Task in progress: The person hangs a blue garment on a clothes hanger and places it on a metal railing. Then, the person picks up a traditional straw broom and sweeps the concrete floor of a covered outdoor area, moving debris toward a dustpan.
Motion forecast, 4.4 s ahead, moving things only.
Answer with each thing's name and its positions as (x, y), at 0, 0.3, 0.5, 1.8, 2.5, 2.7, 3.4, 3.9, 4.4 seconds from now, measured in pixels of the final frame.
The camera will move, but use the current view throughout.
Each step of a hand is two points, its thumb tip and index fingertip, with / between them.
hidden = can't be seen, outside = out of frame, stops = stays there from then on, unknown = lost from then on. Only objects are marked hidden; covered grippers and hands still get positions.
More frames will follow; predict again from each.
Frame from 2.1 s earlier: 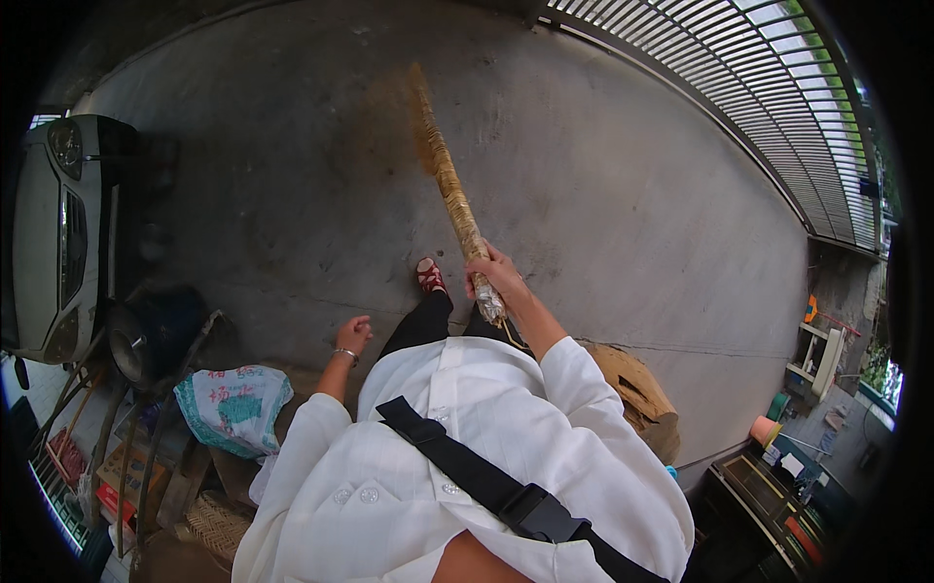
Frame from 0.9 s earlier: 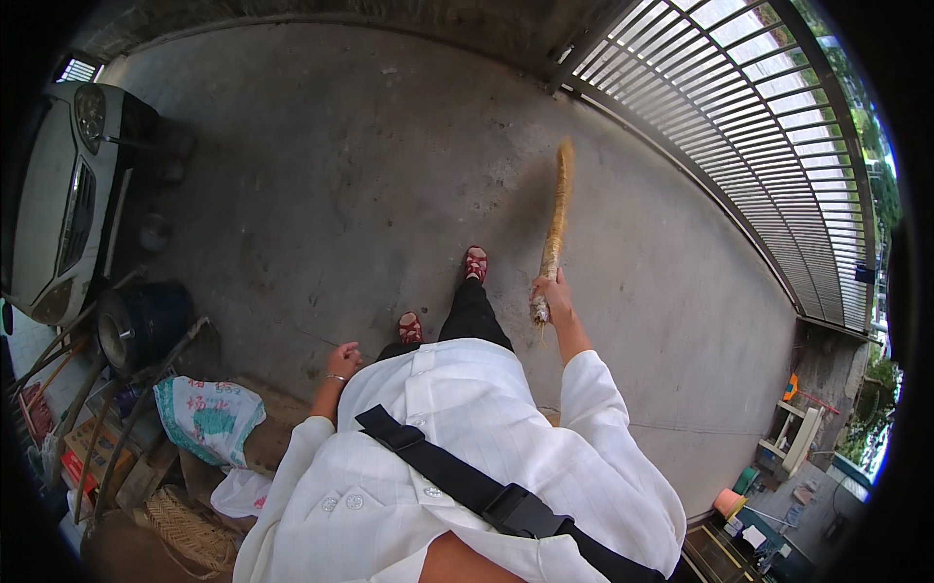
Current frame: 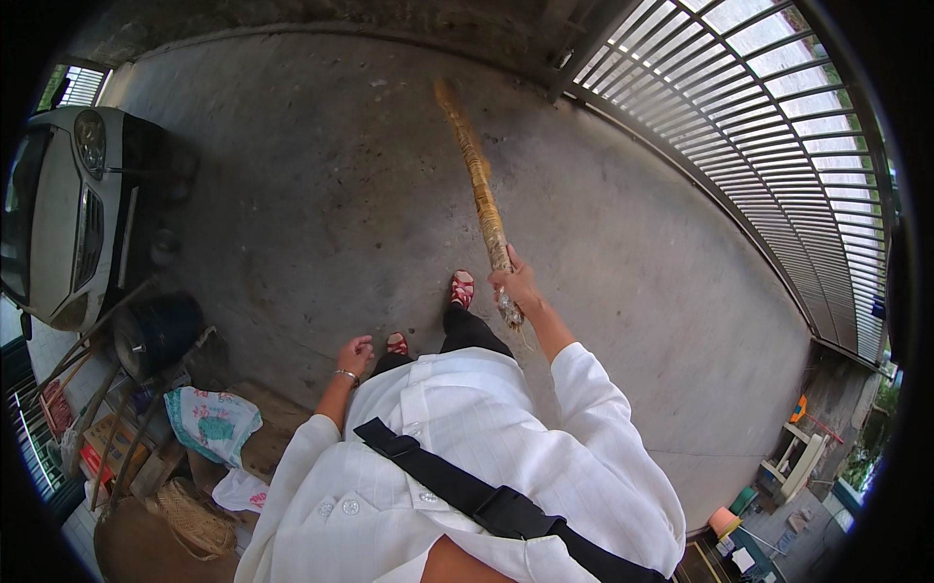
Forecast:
straw broom: (480, 189) (545, 188) (491, 184) (423, 76) (407, 22) (416, 16) (398, 25) (375, 62) (432, 96)
left hand: (368, 346)/(369, 338) (374, 352)/(375, 342) (370, 354)/(369, 346) (350, 242)/(354, 239) (407, 202)/(405, 201) (422, 175)/(418, 174) (462, 167)/(457, 167) (481, 198)/(477, 199) (511, 243)/(504, 243)
right hand: (491, 275)/(505, 245) (521, 233)/(529, 222) (484, 242)/(492, 222) (427, 114)/(438, 103) (471, 37)/(464, 32) (478, 36)/(467, 28) (439, 43)/(437, 42) (421, 72)/(417, 72) (444, 142)/(448, 140)

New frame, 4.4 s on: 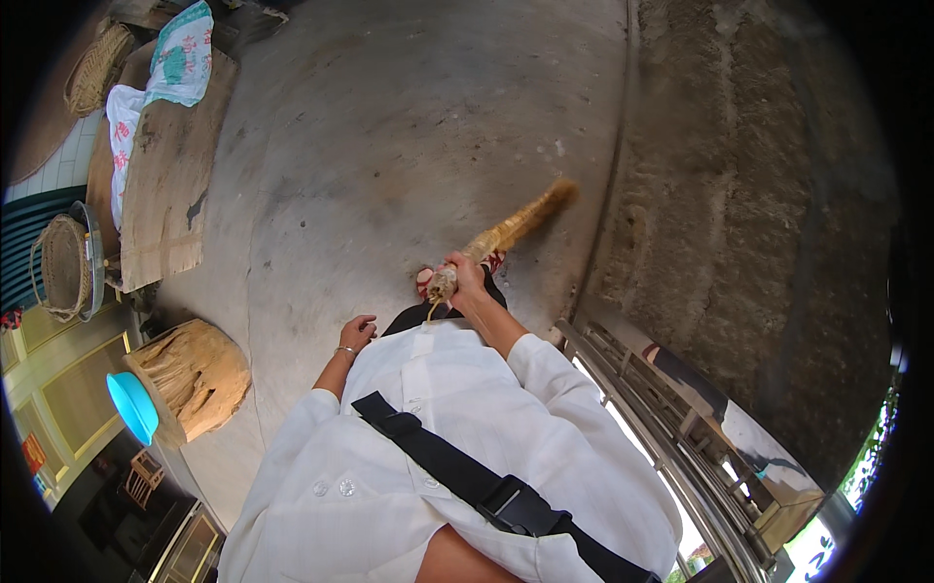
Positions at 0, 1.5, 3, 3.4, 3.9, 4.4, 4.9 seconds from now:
straw broom: (504, 235) (397, 223) (506, 136) (521, 173) (502, 74) (435, 107) (420, 44)
left hand: (374, 326)/(375, 318) (393, 340)/(394, 333) (443, 296)/(442, 291) (443, 290)/(442, 284) (433, 295)/(432, 289) (383, 247)/(384, 242) (353, 250)/(354, 245)
right hand: (450, 255)/(454, 258) (454, 244)/(463, 236) (582, 182)/(587, 179) (595, 178)/(596, 170) (555, 126)/(563, 117) (509, 125)/(517, 123) (461, 80)/(474, 79)

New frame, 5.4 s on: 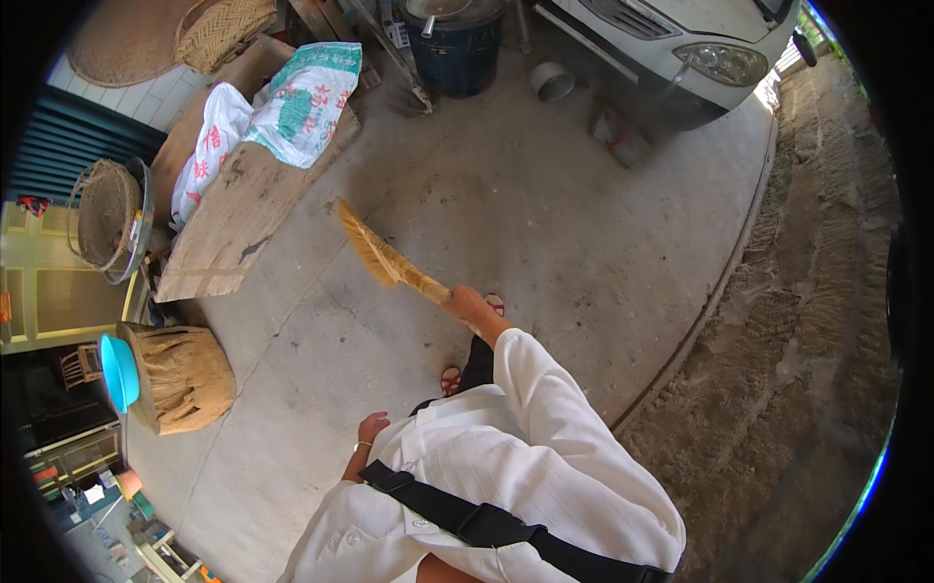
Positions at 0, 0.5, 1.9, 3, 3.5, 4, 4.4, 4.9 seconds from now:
straw broom: (409, 273) (585, 253) (549, 181) (609, 253) (577, 309) (627, 211) (602, 224) (657, 183)
left hand: (389, 417)/(386, 410) (413, 323)/(416, 318) (380, 195)/(384, 196) (506, 137)/(509, 140) (595, 96)/(598, 100) (672, 64)/(665, 70) (692, 79)/(686, 86) (681, 74)/(677, 81)
right hand: (451, 301)/(461, 297) (592, 309)/(592, 319) (528, 216)/(529, 228) (556, 299)/(562, 308) (528, 282)/(528, 293) (597, 186)/(596, 199) (585, 185)/(581, 198) (638, 157)/(635, 166)

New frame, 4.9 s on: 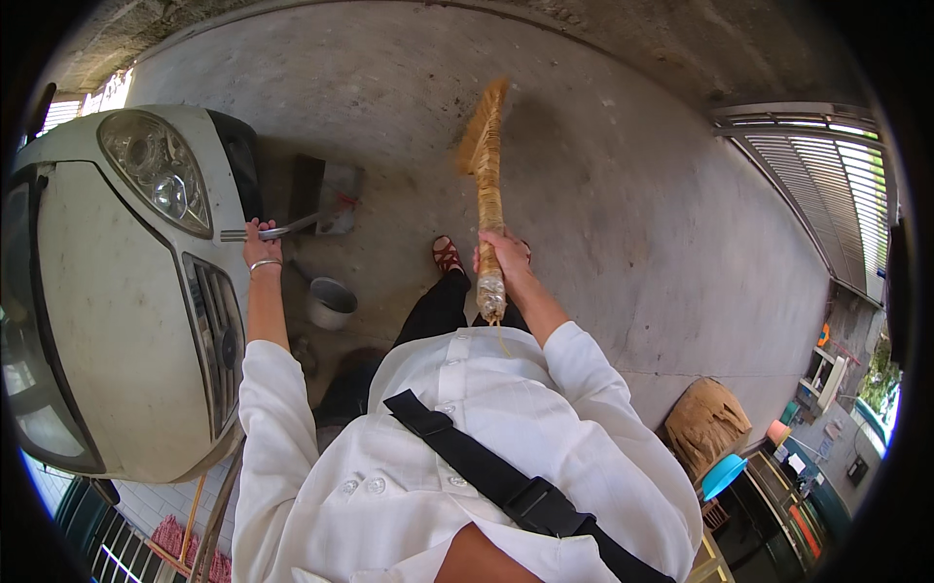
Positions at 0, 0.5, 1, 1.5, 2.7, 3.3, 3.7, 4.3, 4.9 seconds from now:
straw broom: (489, 192) (522, 159) (524, 100) (539, 68) (565, 151) (538, 108) (535, 110) (512, 46) (459, 23)
long-handled metal dustpan: (325, 197) (363, 204) (399, 227) (392, 219) (596, 260) (600, 247) (570, 220) (538, 181) (521, 156)
left hand: (248, 222)/(257, 218) (261, 253)/(273, 247) (293, 278)/(316, 271) (383, 265)/(407, 259) (673, 320)/(672, 300) (711, 327)/(702, 310) (707, 302)/(699, 282) (643, 208)/(644, 196) (606, 151)/(607, 150)
right hand: (481, 235)/(486, 229) (500, 201)/(509, 192) (542, 159)/(547, 143) (584, 94)/(577, 87) (619, 133)/(597, 134) (588, 73)/(567, 79) (580, 88)/(556, 93) (566, 23)/(536, 28) (517, 5)/(493, 5)

